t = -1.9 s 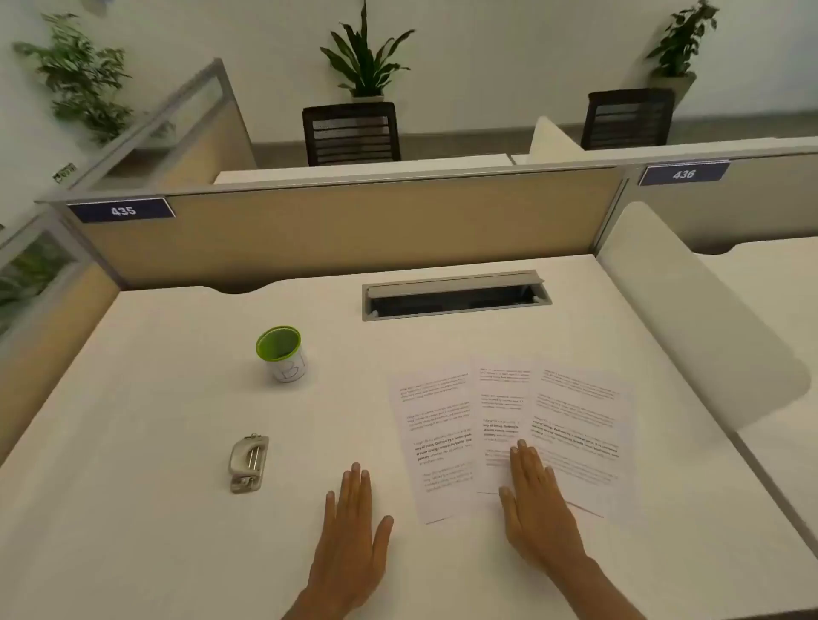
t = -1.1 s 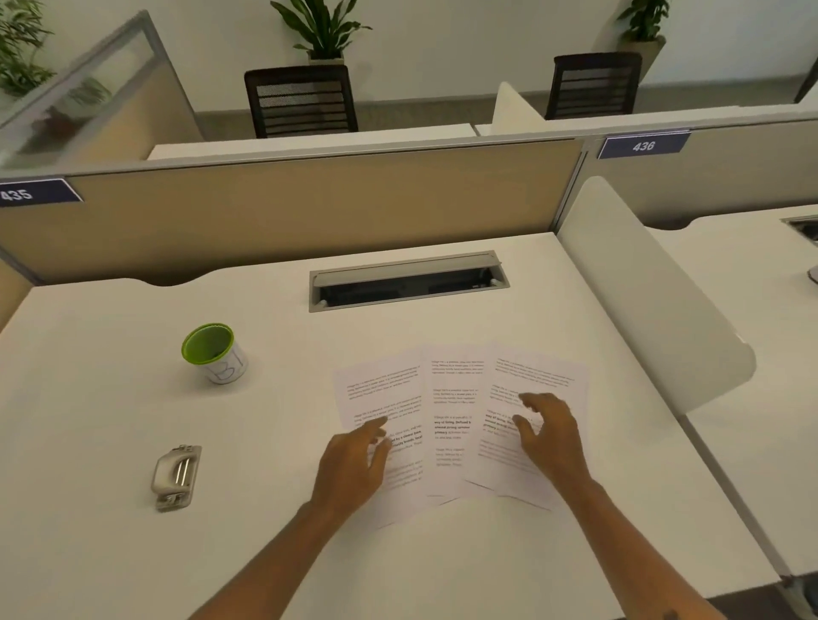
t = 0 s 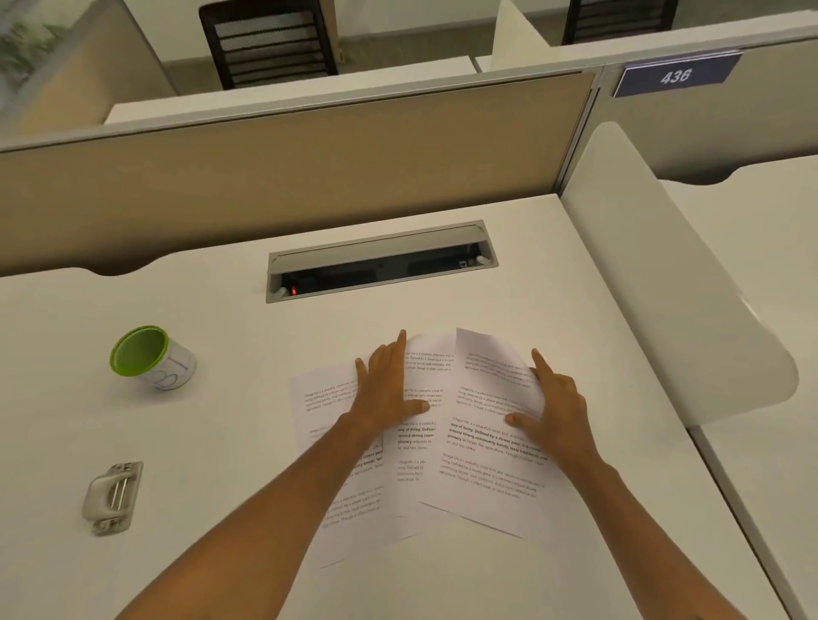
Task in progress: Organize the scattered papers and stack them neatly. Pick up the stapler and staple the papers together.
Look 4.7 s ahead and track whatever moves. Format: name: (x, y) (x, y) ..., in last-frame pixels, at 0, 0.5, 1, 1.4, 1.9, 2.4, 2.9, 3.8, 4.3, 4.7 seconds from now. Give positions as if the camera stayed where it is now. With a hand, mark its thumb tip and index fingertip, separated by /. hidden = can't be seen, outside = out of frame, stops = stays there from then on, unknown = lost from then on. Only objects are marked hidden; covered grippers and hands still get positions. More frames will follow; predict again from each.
printed white paper sheets: (437, 441) (437, 436) (442, 437) (441, 438) (407, 445) (394, 455) (370, 458) (340, 397) (342, 418) (341, 433)
left hand: (434, 401)/(402, 333) (420, 369)/(375, 325) (410, 381)/(396, 361) (418, 388)/(409, 366) (321, 392)/(307, 363) (316, 426)/(286, 373) (305, 411)/(313, 428) (252, 395)/(242, 364) (280, 432)/(260, 413) (276, 442)/(261, 425)
right hand: (505, 416)/(539, 351) (473, 399)/(492, 338) (476, 403)/(500, 342) (460, 400)/(501, 338) (429, 410)/(440, 394) (414, 420)/(427, 405) (385, 423)/(402, 403) (376, 392)/(403, 355) (372, 425)/(384, 398) (380, 432)/(381, 428)

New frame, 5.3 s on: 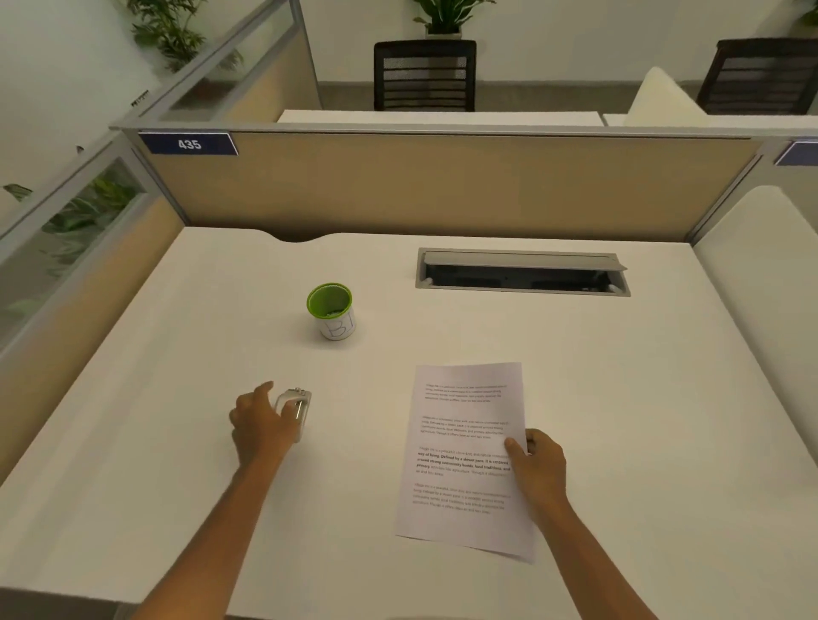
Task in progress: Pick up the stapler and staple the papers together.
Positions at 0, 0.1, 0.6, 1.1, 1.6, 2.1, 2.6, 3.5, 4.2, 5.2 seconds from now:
printed white paper sheets: (467, 455) (464, 459) (461, 458) (464, 457) (455, 454) stops
silver metal hole punch: (294, 412) (294, 412) (331, 430) (388, 448) stops
left hand: (292, 409)/(274, 391) (284, 409)/(270, 397) (326, 428)/(326, 423) (383, 447)/(379, 432) (377, 443)/(378, 434) (383, 441)/(384, 437) (386, 445)/(383, 439) (385, 448)/(378, 454) (382, 450)/(374, 453) (387, 445)/(358, 423)
right hand: (512, 442)/(510, 442) (509, 444)/(507, 446) (506, 448)/(503, 449) (508, 447)/(506, 447) (499, 442)/(497, 444) stops

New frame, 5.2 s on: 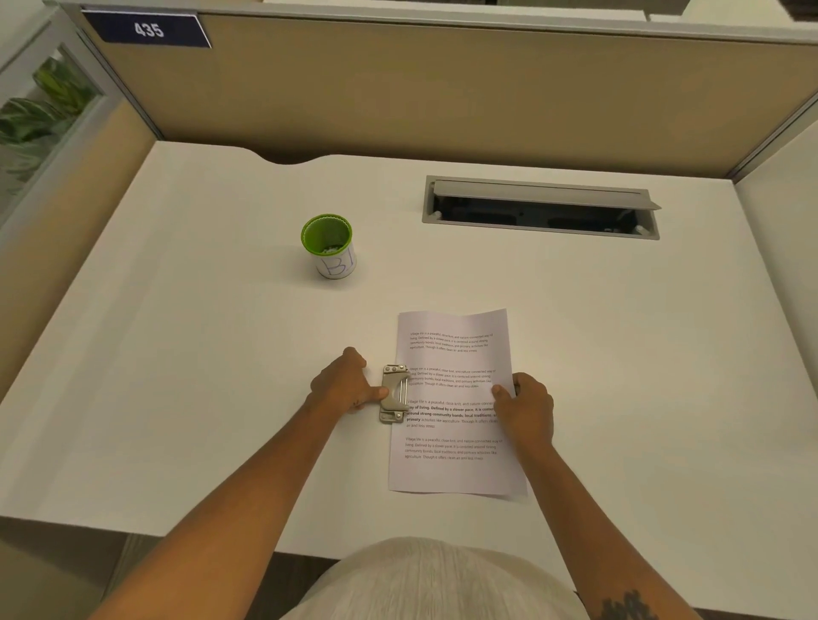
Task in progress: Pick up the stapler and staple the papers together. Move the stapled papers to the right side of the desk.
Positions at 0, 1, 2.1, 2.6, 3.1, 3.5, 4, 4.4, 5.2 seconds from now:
printed white paper sheets: (455, 400) (455, 399) (489, 409) (510, 401) (584, 394) (668, 365) (695, 345) stops
left hand: (390, 391)/(360, 368) (388, 390)/(354, 366) (381, 386)/(383, 370) (449, 377)/(427, 336) (521, 376)/(523, 368) (608, 347)/(604, 340) (642, 334)/(636, 322) (635, 333)/(622, 313) (564, 385)/(541, 320)
right hand: (501, 388)/(501, 392) (501, 389)/(502, 393) (537, 400)/(535, 407) (556, 395)/(555, 398) (635, 387)/(630, 391) (721, 355)/(720, 351) (750, 336)/(751, 336) (754, 337)/(763, 337) (643, 365)/(680, 340)

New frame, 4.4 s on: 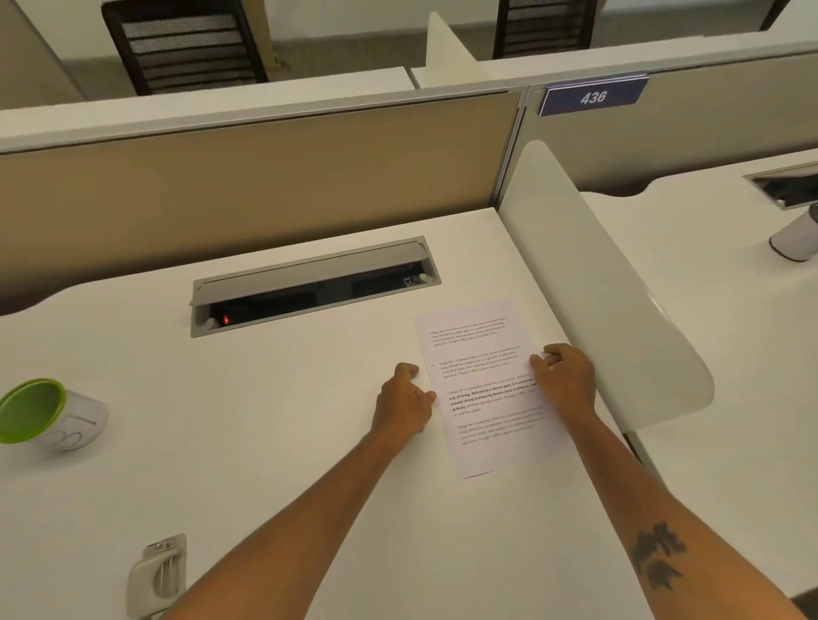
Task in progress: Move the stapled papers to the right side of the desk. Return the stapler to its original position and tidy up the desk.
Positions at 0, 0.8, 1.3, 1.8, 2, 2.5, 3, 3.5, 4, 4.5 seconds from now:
silver metal hole punch: (157, 578) (157, 578) (164, 576) (171, 574) (171, 574) (116, 590) (11, 613) outside (6, 613) (17, 605)
left hand: (429, 394)/(416, 374) (355, 493)/(320, 422) (222, 562)/(185, 481) outside/(157, 532) outside/(152, 529) outside/(87, 546) outside outside outside outside
right hand: (535, 359)/(544, 354) (434, 434)/(463, 393) (318, 507)/(346, 444) (239, 576)/(259, 499) (230, 586)/(250, 511) (211, 606)/(233, 533) (179, 614)/(196, 560) (145, 587)/(158, 553) outside outside

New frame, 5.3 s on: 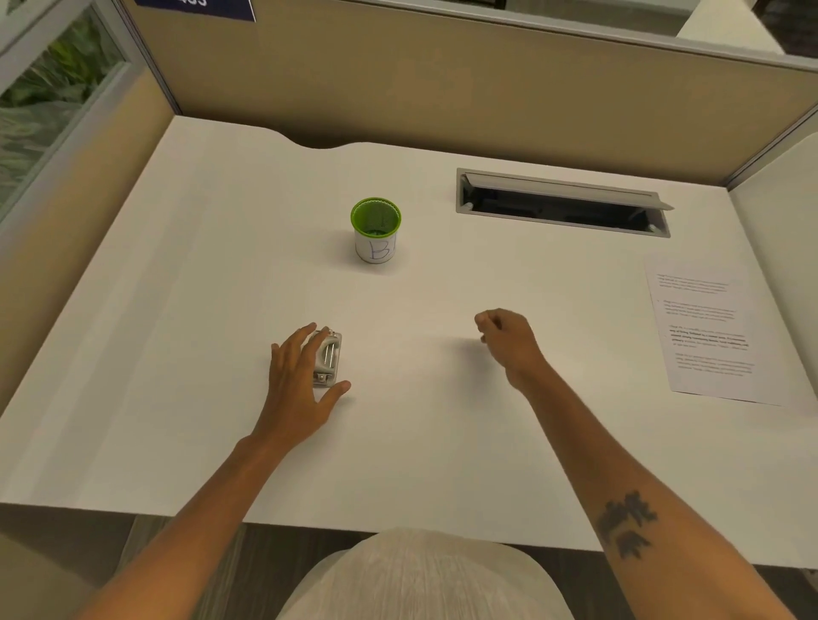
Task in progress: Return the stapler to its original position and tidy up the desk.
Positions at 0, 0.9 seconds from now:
left hand: (348, 382)/(326, 332) (350, 332)/(339, 311)
right hand: (480, 316)/(477, 328) (394, 203)/(388, 211)

